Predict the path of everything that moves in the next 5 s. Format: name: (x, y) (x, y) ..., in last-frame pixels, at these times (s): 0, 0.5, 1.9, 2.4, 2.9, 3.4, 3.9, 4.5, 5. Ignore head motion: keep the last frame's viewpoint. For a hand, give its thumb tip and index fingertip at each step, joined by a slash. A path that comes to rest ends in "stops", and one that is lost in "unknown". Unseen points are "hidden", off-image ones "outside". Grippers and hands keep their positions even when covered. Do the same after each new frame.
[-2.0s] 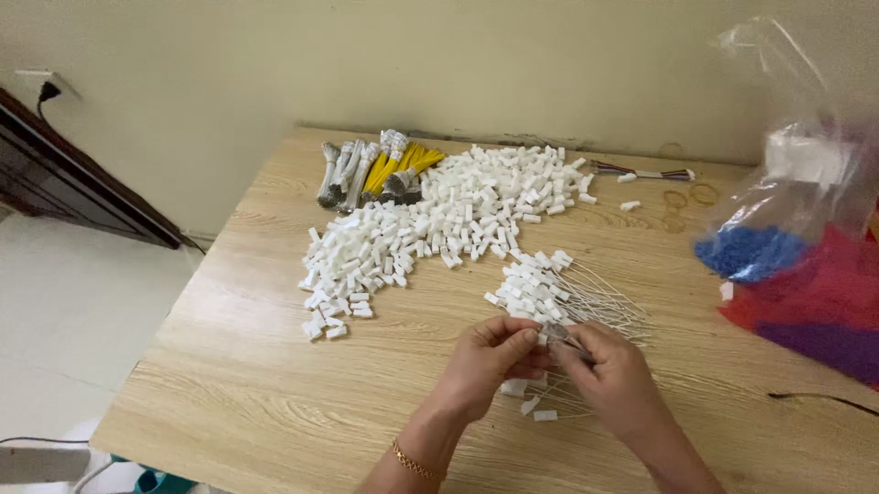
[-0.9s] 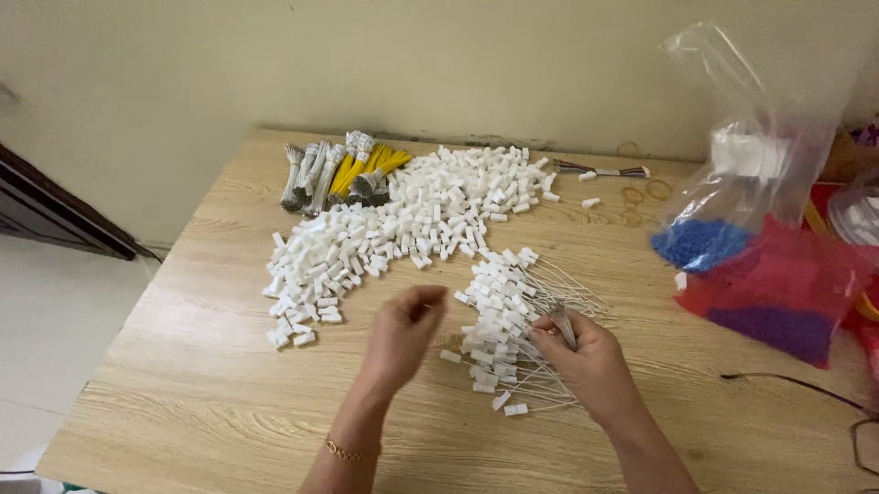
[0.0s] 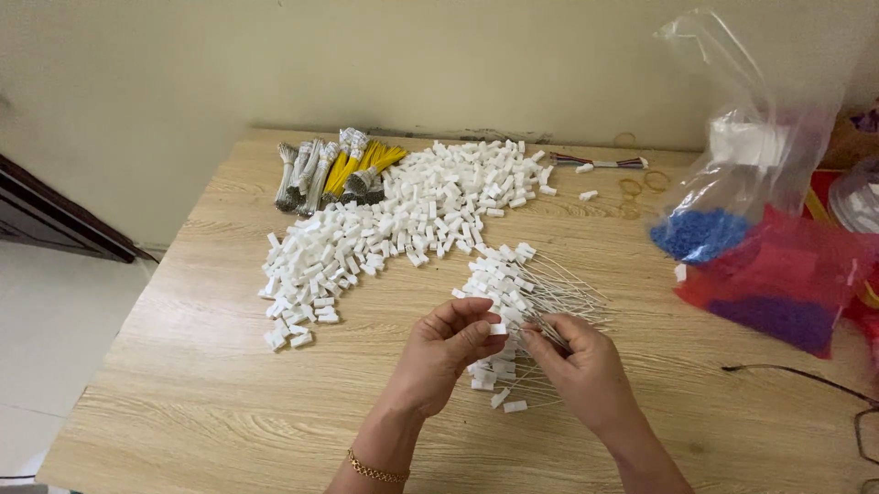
bundle of thin grey wires: (552, 333) (547, 340) (552, 309) (553, 326) (562, 337) (555, 337) (551, 340) (536, 345) (551, 313)
small white plastic connector: hidden hidden hidden (398, 279) (496, 333) (502, 338) (504, 337) (509, 339) hidden
left hand: (481, 324)/(487, 308) (482, 326)/(487, 311) (387, 276)/(367, 269) (398, 282)/(399, 272) (489, 337)/(497, 324) (492, 340)/(504, 330) (488, 331)/(507, 328) (495, 331)/(510, 331) (412, 270)/(404, 255)
right hand: (526, 339)/(527, 329) (522, 344)/(525, 333) (546, 319)/(554, 303) (535, 335)/(523, 336) (533, 346)/(530, 341) (533, 349)/(536, 342) (531, 350)/(534, 346) (526, 353)/(530, 348) (548, 328)/(556, 312)

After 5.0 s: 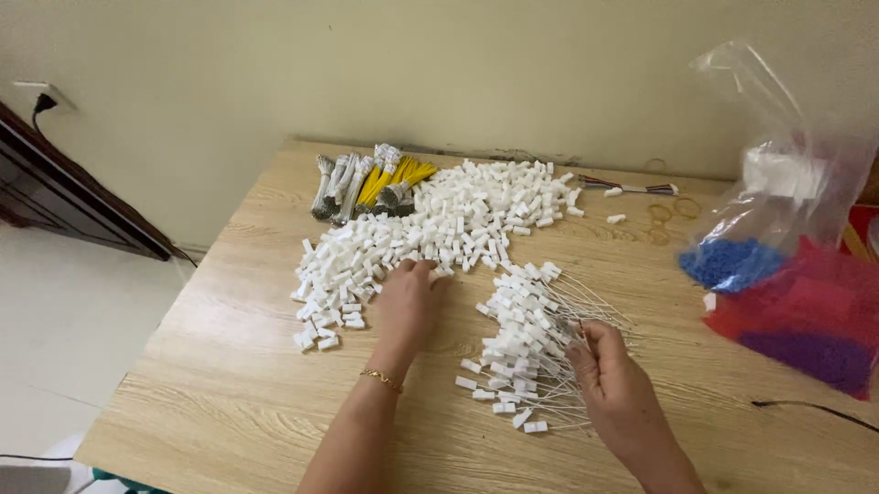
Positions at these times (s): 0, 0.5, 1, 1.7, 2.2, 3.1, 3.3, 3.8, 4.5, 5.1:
bundle of thin grey wires: (577, 333) (593, 357) (578, 367) (592, 388) (595, 381) (580, 378) (579, 374) (578, 379) (574, 374) (560, 371)
small white plastic connector: hidden hidden hidden outside (519, 466) (525, 360) (519, 354) (532, 369) stops
left hand: (438, 281)/(431, 266) (444, 281)/(437, 272) (440, 318)/(434, 305) (516, 489)/(514, 451) (510, 487)/(507, 473) (507, 349)/(512, 336) (515, 361)/(525, 339) (515, 370)/(522, 362) (517, 360)/(528, 354) (520, 360)/(527, 357)
right hand: (573, 349)/(581, 333) (566, 365)/(565, 354) (553, 379)/(547, 369) (562, 394)/(559, 390) (564, 389)/(567, 386) (561, 385)/(559, 364) (562, 381)/(563, 364) (564, 390)/(566, 367) (562, 384)/(568, 371) (549, 378)/(553, 369)

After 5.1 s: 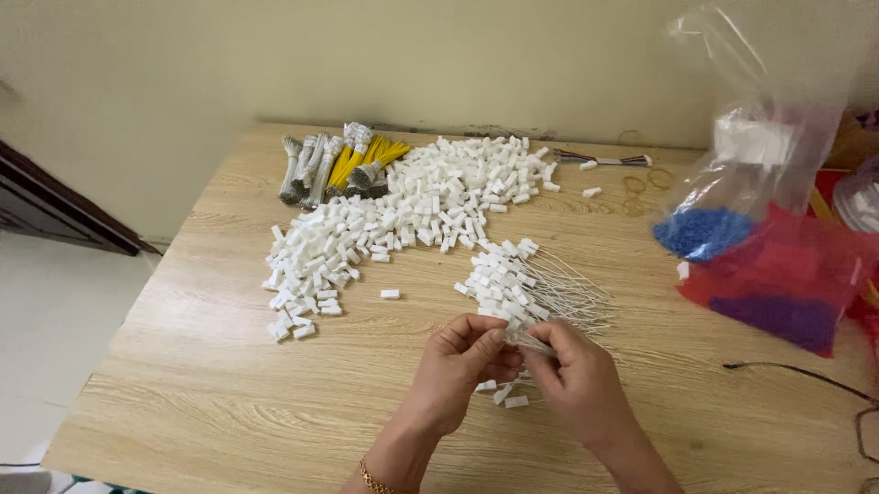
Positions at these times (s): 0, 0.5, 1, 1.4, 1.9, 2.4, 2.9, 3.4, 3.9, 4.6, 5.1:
bundle of thin grey wires: (536, 342) (562, 316) (557, 334) (555, 341) (558, 334) (559, 338) (550, 343) (547, 320) (564, 320) (573, 342) (550, 345)
small white plastic connector: (390, 292) (445, 310) (507, 331) (520, 340) (521, 337) (512, 329) (517, 338) (537, 364) (537, 364) (537, 364) hidden
left hand: (496, 333)/(504, 330) (406, 304)/(404, 287) (495, 325)/(503, 319) (510, 327)/(519, 330) (506, 327)/(513, 326) (496, 321)/(502, 315) (501, 328)/(507, 324) (436, 276)/(425, 259) (406, 309)/(405, 284) (410, 319)/(414, 312) (499, 319)/(504, 302)
right hand: (526, 349)/(529, 340) (556, 325)/(559, 318) (536, 342)/(537, 342) (533, 347)/(538, 348) (536, 341)/(532, 342) (536, 344)/(540, 341) (533, 346)/(544, 345) (541, 327)/(533, 328) (558, 332)/(561, 322) (548, 348)/(543, 339) (525, 352)/(528, 345)

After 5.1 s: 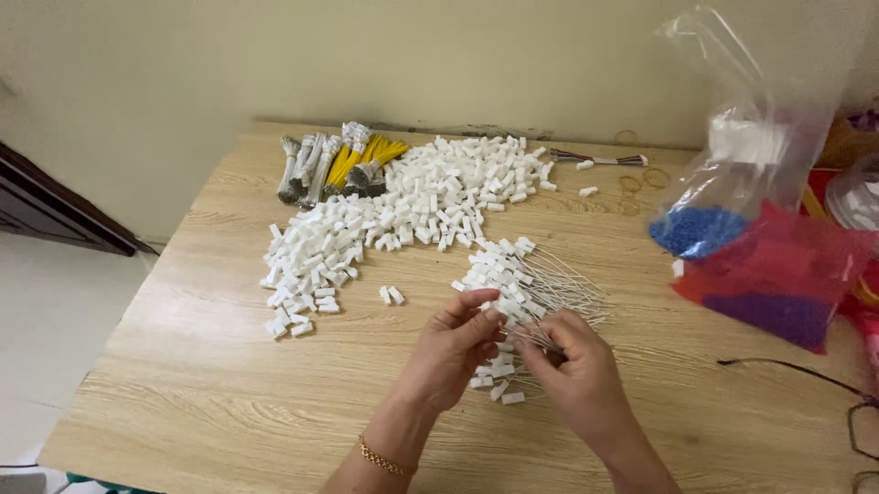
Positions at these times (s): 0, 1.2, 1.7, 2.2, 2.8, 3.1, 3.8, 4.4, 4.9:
bundle of thin grey wires: (545, 339) (539, 338) (537, 333) (534, 329) (563, 312) (534, 336) (559, 340) (555, 339) (548, 336)
small white plastic connector: (385, 295) (385, 295) (385, 295) (385, 295) (385, 295) (385, 295) (436, 303) (492, 312) (497, 320)
left hand: (494, 314)/(499, 297) (501, 319)/(497, 312) (503, 319)/(498, 311) (504, 317)/(498, 312) (484, 285)/(489, 261) (509, 304)/(541, 286) (391, 305)/(382, 286) (478, 304)/(479, 295) (482, 304)/(487, 313)
right hand: (520, 346)/(523, 339) (526, 346)/(523, 329) (522, 336)/(528, 329) (519, 330)/(527, 335) (554, 318)/(562, 320) (522, 345)/(525, 341) (535, 347)/(533, 342) (530, 343)/(523, 335) (527, 346)/(544, 350)

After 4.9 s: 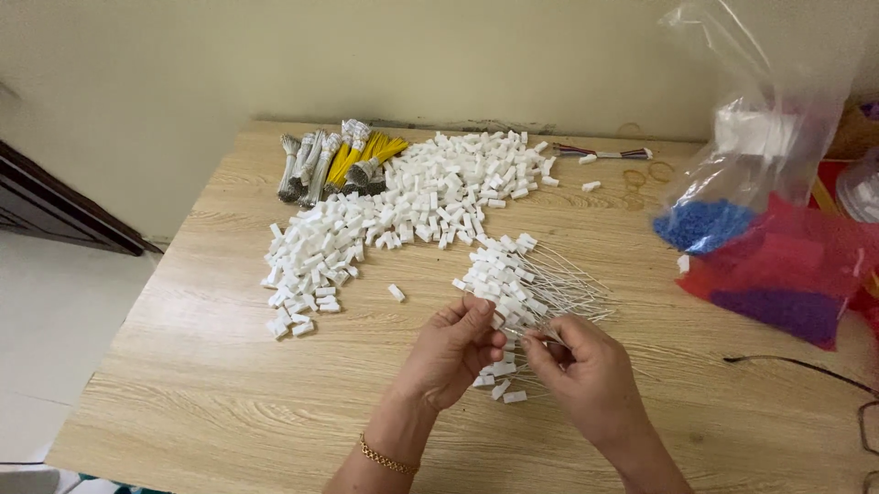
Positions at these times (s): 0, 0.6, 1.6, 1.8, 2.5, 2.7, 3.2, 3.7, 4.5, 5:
bundle of thin grey wires: (549, 336) (541, 336) (555, 307) (564, 303) (561, 331) (564, 326) (556, 333) (564, 330) (561, 333) (558, 337)
small white plastic connector: (397, 292) (397, 292) hidden hidden (517, 329) (520, 330) (502, 313) (502, 318) (506, 326) (503, 326)
left hand: (482, 304)/(487, 313) (495, 309)/(497, 315) (404, 292)/(382, 275) (400, 294)/(394, 279) (510, 318)/(516, 321) (508, 317)/(518, 318) (491, 303)/(499, 294) (506, 327)/(511, 307) (513, 338)/(518, 321) (510, 338)/(515, 322)
right hand: (528, 347)/(545, 350) (526, 344)/(535, 332) (550, 312)/(543, 314) (555, 313)/(547, 307) (534, 333)/(529, 324) (539, 329)/(536, 320) (529, 341)/(529, 330) (544, 336)/(541, 321) (542, 341)/(541, 332) (542, 346)/(542, 329)

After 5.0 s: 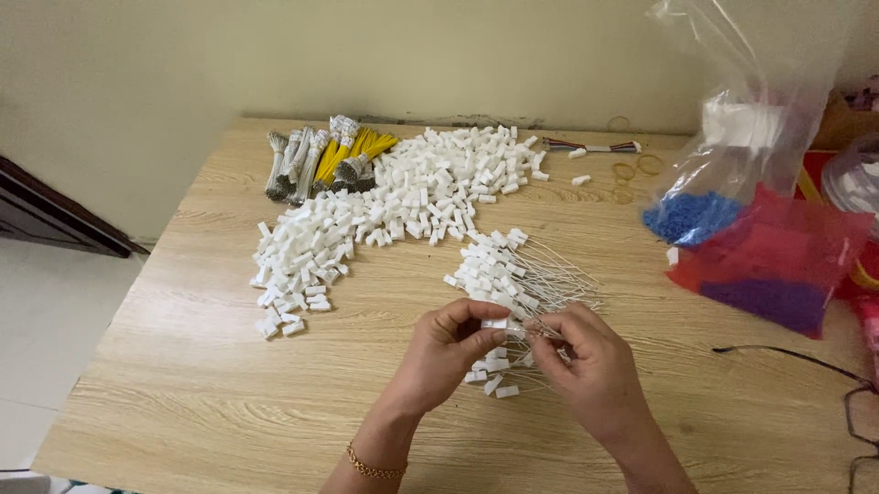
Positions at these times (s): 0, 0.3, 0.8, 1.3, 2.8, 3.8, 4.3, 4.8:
small white plastic connector: (494, 324) (498, 328) (502, 329) (499, 320) (567, 287) stops
left hand: (502, 335)/(507, 319) (506, 339)/(511, 323) (508, 339)/(510, 324) (507, 333)/(510, 314) (407, 287)/(407, 278) (490, 330)/(501, 321) (487, 326)/(501, 318) (488, 323)/(503, 319)

